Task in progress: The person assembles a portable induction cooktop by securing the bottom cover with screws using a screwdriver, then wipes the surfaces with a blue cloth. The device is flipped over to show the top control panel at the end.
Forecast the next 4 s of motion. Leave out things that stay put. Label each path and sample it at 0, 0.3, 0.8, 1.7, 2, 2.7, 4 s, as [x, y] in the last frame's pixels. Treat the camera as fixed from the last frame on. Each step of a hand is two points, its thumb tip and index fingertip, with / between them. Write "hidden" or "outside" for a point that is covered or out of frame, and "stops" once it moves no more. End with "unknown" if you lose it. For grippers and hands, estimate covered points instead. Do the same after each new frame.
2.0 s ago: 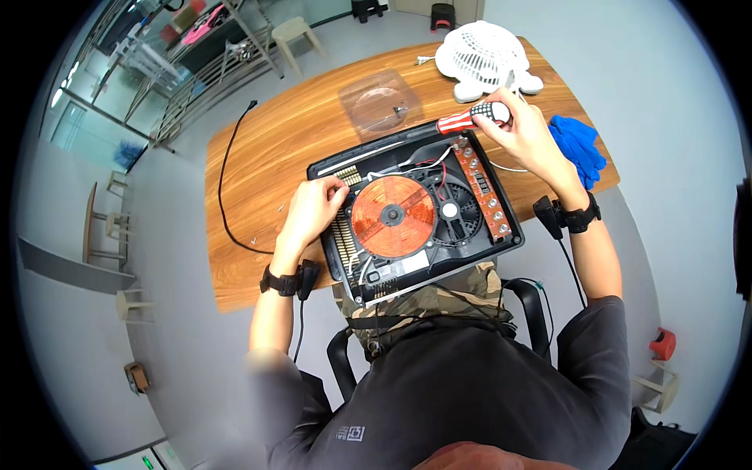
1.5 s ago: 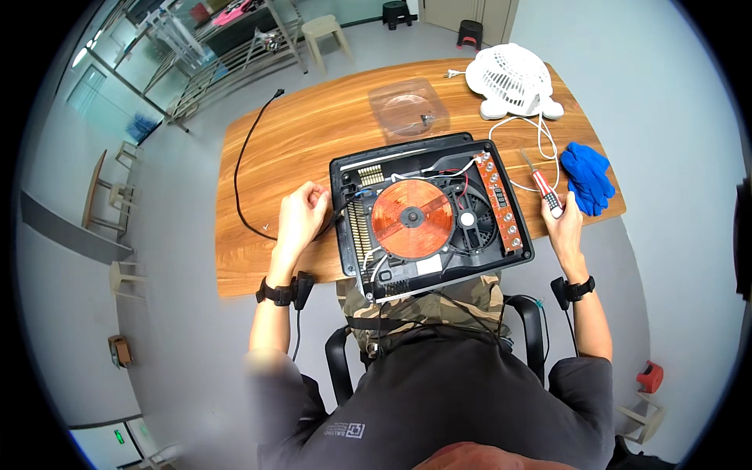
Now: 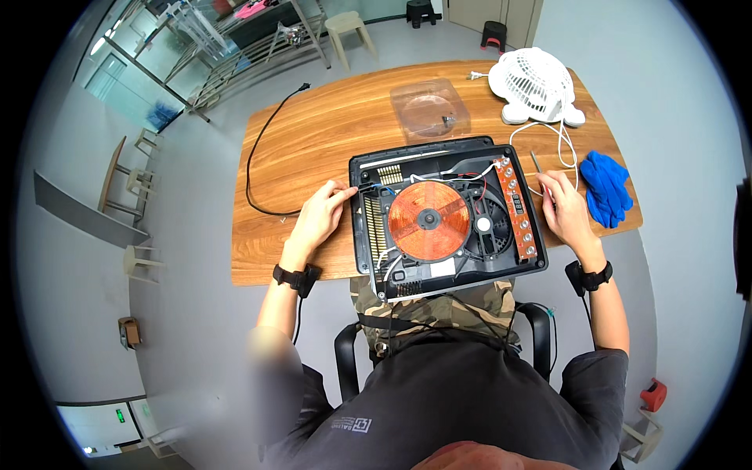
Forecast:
black cooktop bottom housing: [449, 221] [449, 221] [449, 223] [455, 189] [435, 137] [418, 173] [437, 207]
left hand: [341, 203]/[355, 190] [353, 219]/[355, 193] [366, 253]/[350, 195] [355, 203]/[351, 185] [322, 176]/[321, 175] [327, 190]/[333, 229] [356, 215]/[343, 249]
right hand: [550, 197]/[542, 178] [544, 222]/[529, 192] [530, 232]/[520, 195] [536, 174]/[537, 148] [541, 113]/[541, 96] [507, 120]/[506, 117] [486, 159]/[501, 190]

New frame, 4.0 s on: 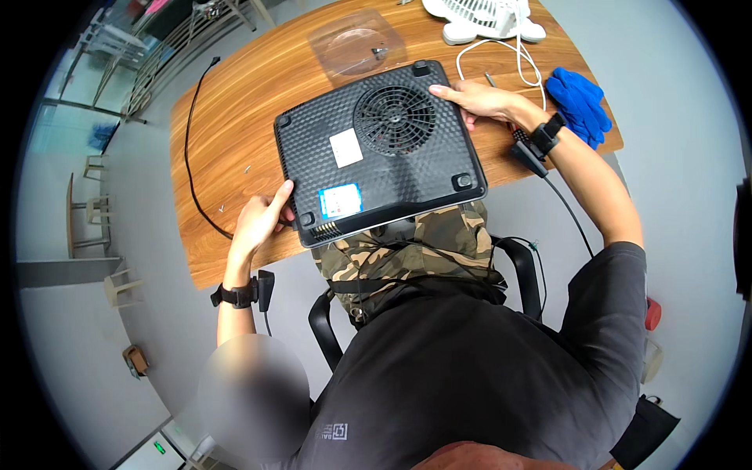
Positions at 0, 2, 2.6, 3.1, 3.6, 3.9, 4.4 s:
left hand: [290, 181]/[288, 220] [326, 202]/[300, 218] [325, 211]/[298, 224] [328, 212]/[299, 227] [326, 216]/[298, 227] [316, 210]/[291, 223] [277, 137]/[272, 132]
right hand: [429, 86]/[453, 118] [459, 103]/[478, 109] [461, 101]/[480, 108] [465, 104]/[481, 105] [467, 107]/[486, 114] [467, 100]/[489, 108] [432, 71]/[429, 60]

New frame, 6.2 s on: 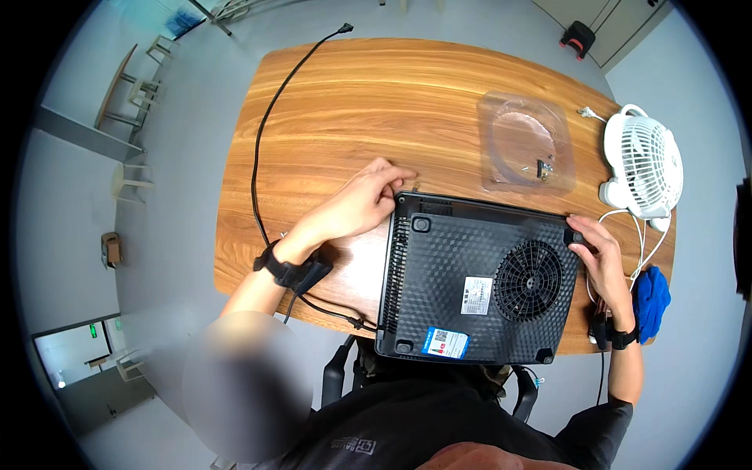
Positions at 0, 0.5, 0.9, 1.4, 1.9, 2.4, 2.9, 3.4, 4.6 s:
left hand: [385, 204]/[415, 179] [408, 184]/[414, 184] [423, 186]/[419, 192] [432, 186]/[429, 200] [441, 189]/[430, 210] [443, 189]/[442, 206] [443, 189]/[442, 206] [430, 181]/[429, 197] [416, 180]/[424, 174]

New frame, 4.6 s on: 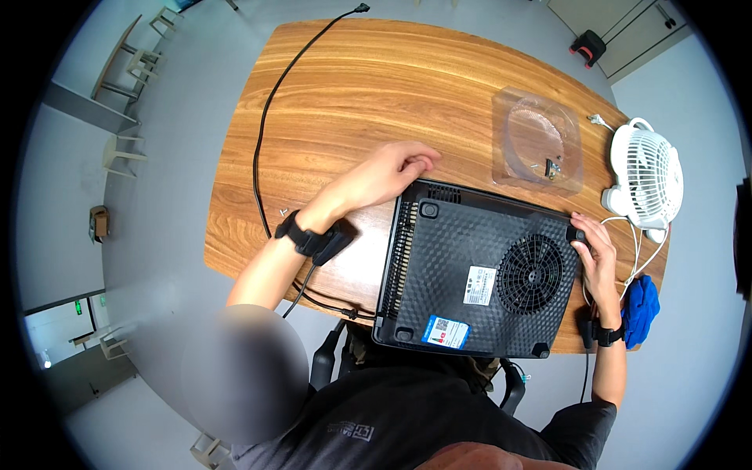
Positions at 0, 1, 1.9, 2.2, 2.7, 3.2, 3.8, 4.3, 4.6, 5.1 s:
stars-and-stripes screwdriver: [591, 308] [591, 308] [591, 308] [591, 308] [594, 307] [616, 306] [598, 320] [610, 350] [608, 399] [602, 418]
left hand: [426, 166]/[433, 160] [427, 256]/[402, 199] [431, 460]/[453, 460] outside [318, 264]/[315, 255] [276, 206]/[278, 195] [286, 192]/[279, 193] [358, 222]/[349, 213] [543, 351]/[543, 337] [556, 360]/[557, 350]
right hand: [573, 244]/[574, 224] [571, 251]/[572, 229] [608, 277]/[610, 266] [609, 283]/[611, 269] [597, 286]/[609, 286] [611, 315]/[615, 306] [597, 327]/[605, 311] [610, 353]/[621, 338] [610, 391]/[624, 380] [602, 405]/[617, 396]

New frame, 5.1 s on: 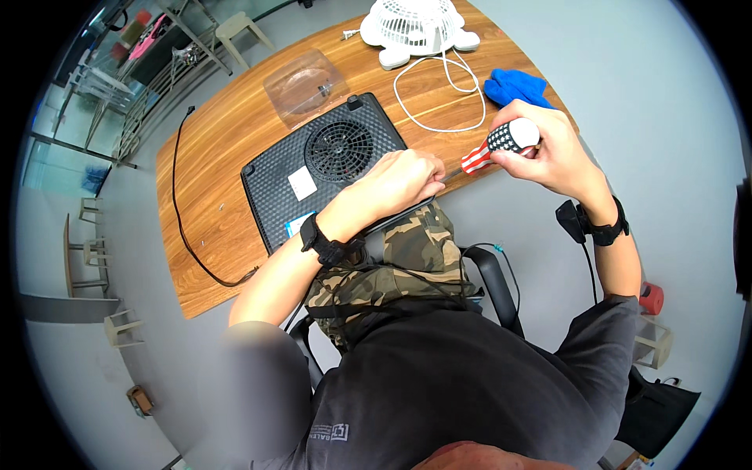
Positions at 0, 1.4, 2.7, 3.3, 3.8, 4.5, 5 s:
stars-and-stripes screwdriver: [479, 156] [468, 147] [451, 153] [448, 165] [443, 166] [434, 157] [440, 153]
left hand: [438, 187]/[430, 179] [426, 182]/[426, 164] [429, 186]/[431, 168] [433, 190]/[427, 180] [432, 191]/[421, 182] [432, 179]/[427, 157] [438, 182]/[428, 161]
right hand: [491, 158]/[498, 136] [478, 142]/[486, 125] [447, 149]/[471, 134] [441, 160]/[464, 143] [433, 164]/[454, 145] [417, 176]/[435, 151] [435, 163]/[437, 141]

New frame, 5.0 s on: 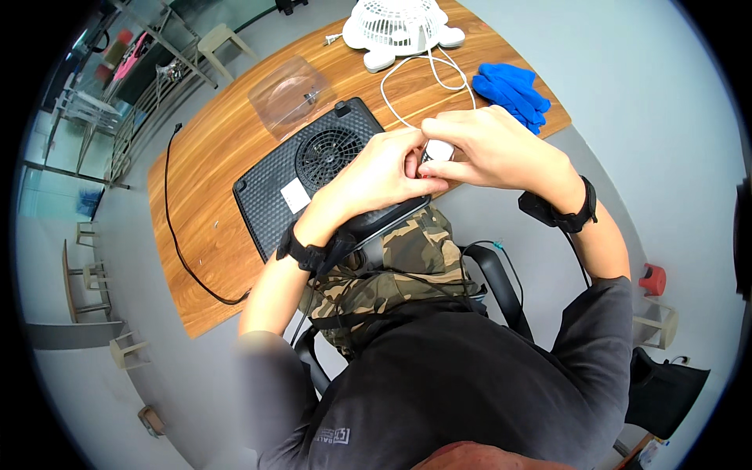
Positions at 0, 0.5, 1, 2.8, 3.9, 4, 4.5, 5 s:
stars-and-stripes screwdriver: [435, 156] [427, 155] [422, 165] [424, 167] [425, 157] [425, 160] [433, 155] [430, 154]
right hand: [431, 168]/[431, 144] [426, 165]/[425, 135] [434, 176]/[417, 149] [421, 179]/[425, 149] [414, 164]/[429, 142] [422, 168]/[433, 144] [426, 166]/[438, 143] [427, 162]/[431, 139]

